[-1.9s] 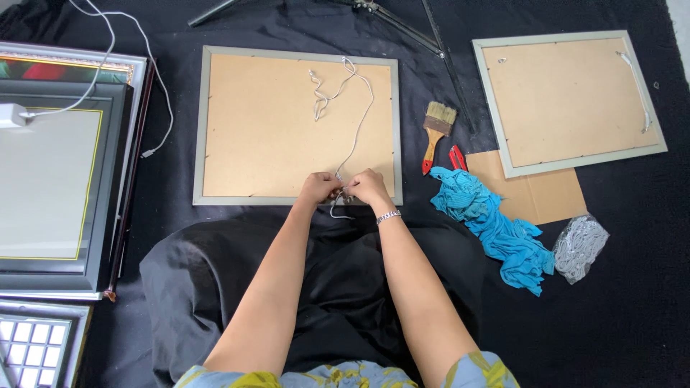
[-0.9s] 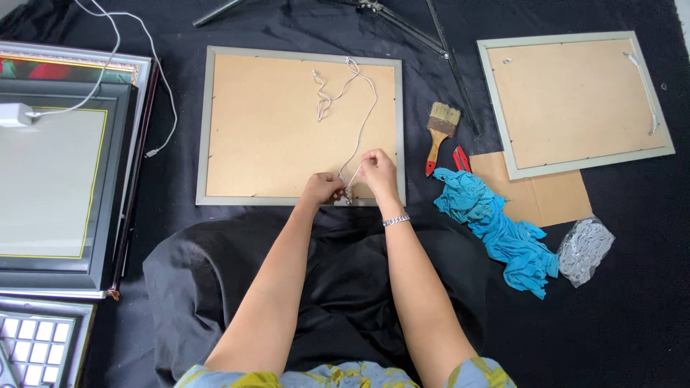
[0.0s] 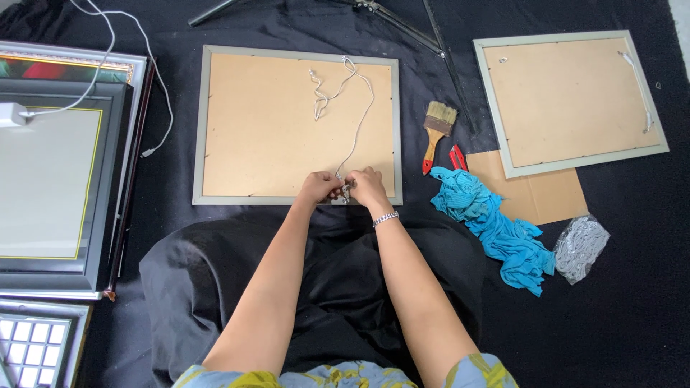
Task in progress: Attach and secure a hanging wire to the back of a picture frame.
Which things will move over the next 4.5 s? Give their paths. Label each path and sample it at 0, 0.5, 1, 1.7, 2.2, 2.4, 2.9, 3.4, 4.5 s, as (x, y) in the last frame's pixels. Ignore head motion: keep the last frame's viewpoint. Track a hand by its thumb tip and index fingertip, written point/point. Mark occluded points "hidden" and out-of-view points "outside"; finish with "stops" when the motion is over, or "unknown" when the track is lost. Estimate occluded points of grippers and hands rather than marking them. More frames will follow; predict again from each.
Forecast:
right hand: (351, 191)/(348, 181) (348, 188)/(348, 185) (347, 186)/(349, 182) (344, 190)/(346, 187) (343, 187)/(348, 189) (344, 176)/(348, 175) (346, 167)/(349, 171) (349, 189)/(350, 187) (353, 166)/(353, 171)

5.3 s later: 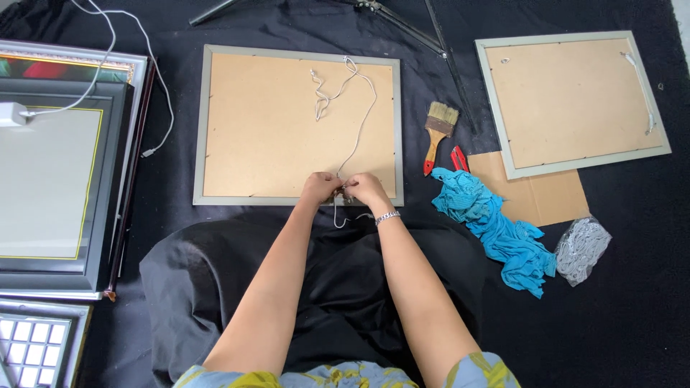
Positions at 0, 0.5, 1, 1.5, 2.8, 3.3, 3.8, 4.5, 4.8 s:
right hand: (344, 192)/(344, 187) (340, 194)/(344, 188) (344, 179)/(345, 185) (346, 161)/(346, 174) (336, 187)/(342, 182) (341, 186)/(345, 191) (342, 182)/(346, 196) (356, 153)/(355, 162) (340, 160)/(337, 176)

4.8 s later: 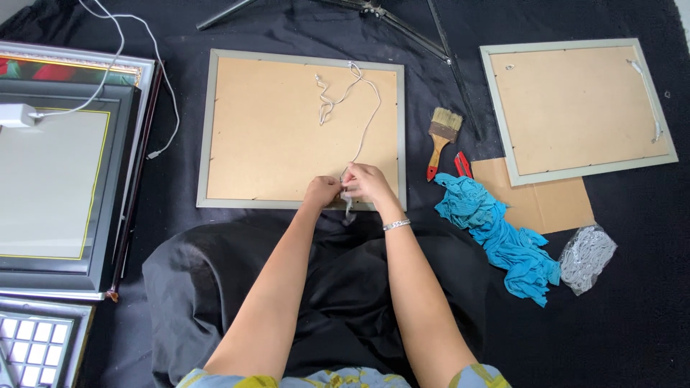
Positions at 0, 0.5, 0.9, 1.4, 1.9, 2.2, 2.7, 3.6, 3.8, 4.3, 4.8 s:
right hand: (346, 163)/(342, 179) (347, 192)/(350, 190) (346, 192)/(348, 190) (346, 182)/(348, 187) (355, 165)/(356, 174) (355, 158)/(361, 169) (348, 188)/(348, 183) (349, 193)/(351, 188) (351, 186)/(355, 184) (349, 185)/(355, 188) (355, 164)/(357, 168)

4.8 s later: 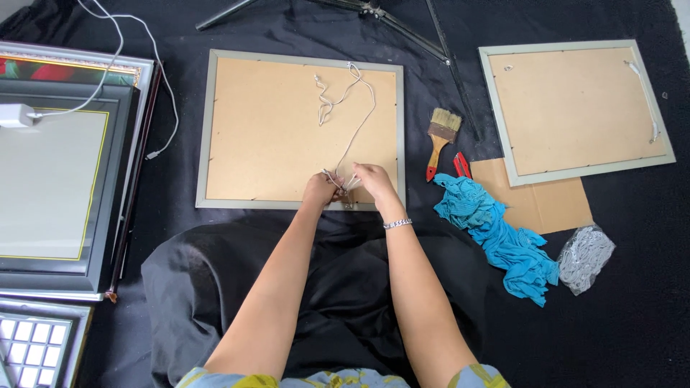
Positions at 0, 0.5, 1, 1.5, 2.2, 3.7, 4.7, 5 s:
right hand: (352, 164)/(354, 168) (358, 155)/(363, 168) (359, 152)/(361, 164) (350, 176)/(356, 176) (334, 199)/(343, 189) (340, 160)/(343, 181) (340, 184)/(345, 186) (342, 179)/(343, 183)

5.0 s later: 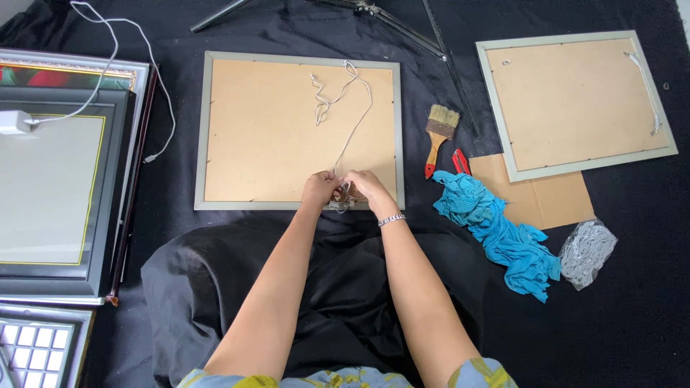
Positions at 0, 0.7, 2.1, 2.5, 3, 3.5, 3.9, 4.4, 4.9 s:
right hand: (343, 179)/(344, 182) (378, 138)/(375, 151) (346, 185)/(347, 186) (342, 187)/(344, 187) (356, 158)/(354, 166) (357, 151)/(348, 157) (348, 175)/(349, 175) (349, 178)/(348, 177) (340, 189)/(342, 186)

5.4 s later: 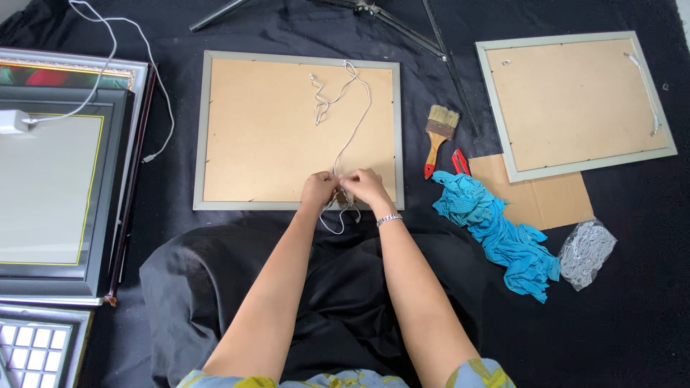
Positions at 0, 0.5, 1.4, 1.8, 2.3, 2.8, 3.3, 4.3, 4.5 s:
right hand: (337, 180)/(345, 181) (345, 183)/(347, 184) (354, 148)/(353, 158) (346, 191)/(352, 191) (380, 163)/(395, 153) (346, 180)/(348, 182) (343, 184)/(345, 187) (404, 131)/(396, 139) (374, 164)/(384, 151)

